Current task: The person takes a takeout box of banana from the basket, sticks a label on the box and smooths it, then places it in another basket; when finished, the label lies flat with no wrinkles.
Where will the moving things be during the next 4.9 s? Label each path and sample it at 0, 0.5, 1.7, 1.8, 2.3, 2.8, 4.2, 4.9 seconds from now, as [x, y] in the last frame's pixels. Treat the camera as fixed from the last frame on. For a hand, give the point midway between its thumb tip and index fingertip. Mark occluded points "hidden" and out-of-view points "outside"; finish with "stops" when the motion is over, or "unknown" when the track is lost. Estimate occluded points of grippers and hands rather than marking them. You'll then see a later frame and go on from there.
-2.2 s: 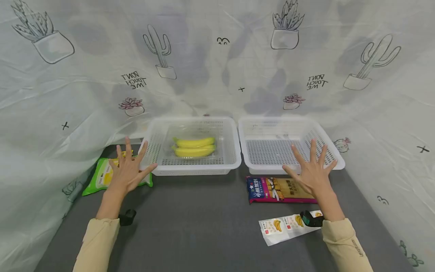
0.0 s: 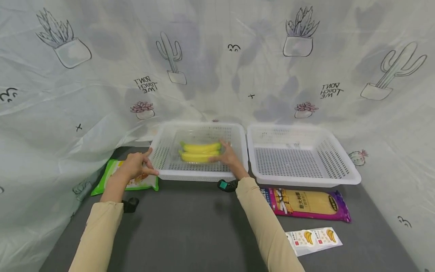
clear plastic box of bananas: [200, 150] [200, 150] [207, 147] [208, 146] [209, 147] [208, 153] [210, 179] [210, 199]
right hand: [212, 149] [210, 152] [220, 156] [222, 156] [223, 158] [224, 165] [234, 197] [237, 220]

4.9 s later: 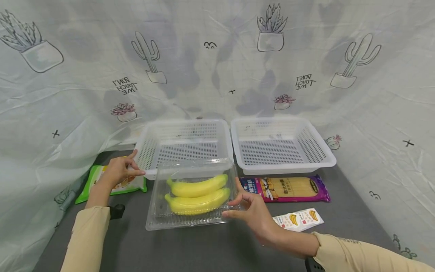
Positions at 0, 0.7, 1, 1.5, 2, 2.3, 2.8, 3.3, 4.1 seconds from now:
clear plastic box of bananas: [194, 193] [193, 209] [192, 208] [180, 205] stops
left hand: [138, 176] [137, 176] [137, 177] [137, 176] [137, 170] [135, 185] [168, 212] [214, 235] [265, 233]
right hand: [223, 210] [217, 229] [214, 229] [200, 222] [194, 218] [205, 207] [237, 204] [268, 210] [275, 222]

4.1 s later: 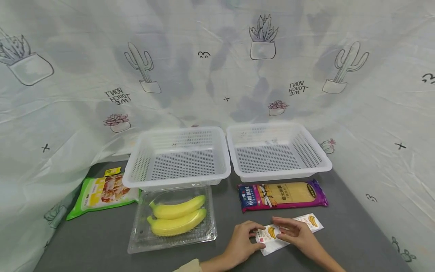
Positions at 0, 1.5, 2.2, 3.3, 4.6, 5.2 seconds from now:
banana label sticker: [268, 233] [267, 233] [269, 235] [281, 218] [220, 192] [194, 196]
left hand: [266, 240] [262, 237] [262, 238] [198, 236] [150, 233] [151, 233]
right hand: [275, 229] [270, 233] [278, 238] [285, 218] [224, 192] [198, 194]

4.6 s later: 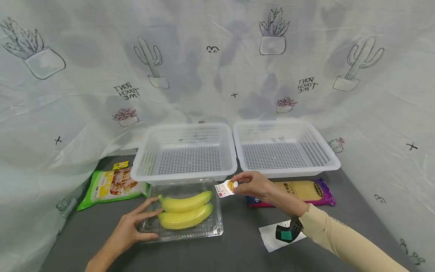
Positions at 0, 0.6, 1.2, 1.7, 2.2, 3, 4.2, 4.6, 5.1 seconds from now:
banana label sticker: [226, 188] [201, 192] [194, 197] [186, 201] stops
right hand: [230, 189] [204, 190] [194, 194] [184, 197] [182, 201] [182, 203] [179, 193] [179, 196] [179, 198]

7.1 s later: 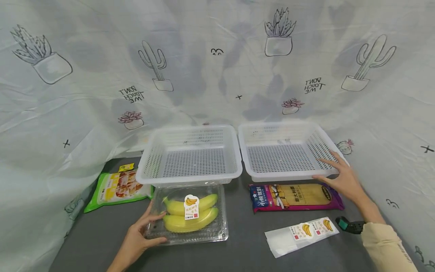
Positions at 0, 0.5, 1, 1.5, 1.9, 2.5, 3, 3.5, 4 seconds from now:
clear plastic box of bananas: [190, 214] [186, 218] [186, 213] [204, 191] [225, 173] [253, 155] [269, 148] [283, 144] [283, 151]
banana label sticker: [192, 207] [189, 210] [190, 203] [206, 181] [227, 164] [257, 145] [275, 137] [291, 135] [290, 143]
left hand: [163, 227] [156, 235] [151, 232] [168, 210] [192, 189] [227, 165] [248, 156] [265, 150] [274, 154]
right hand: [318, 169] [335, 173] stops

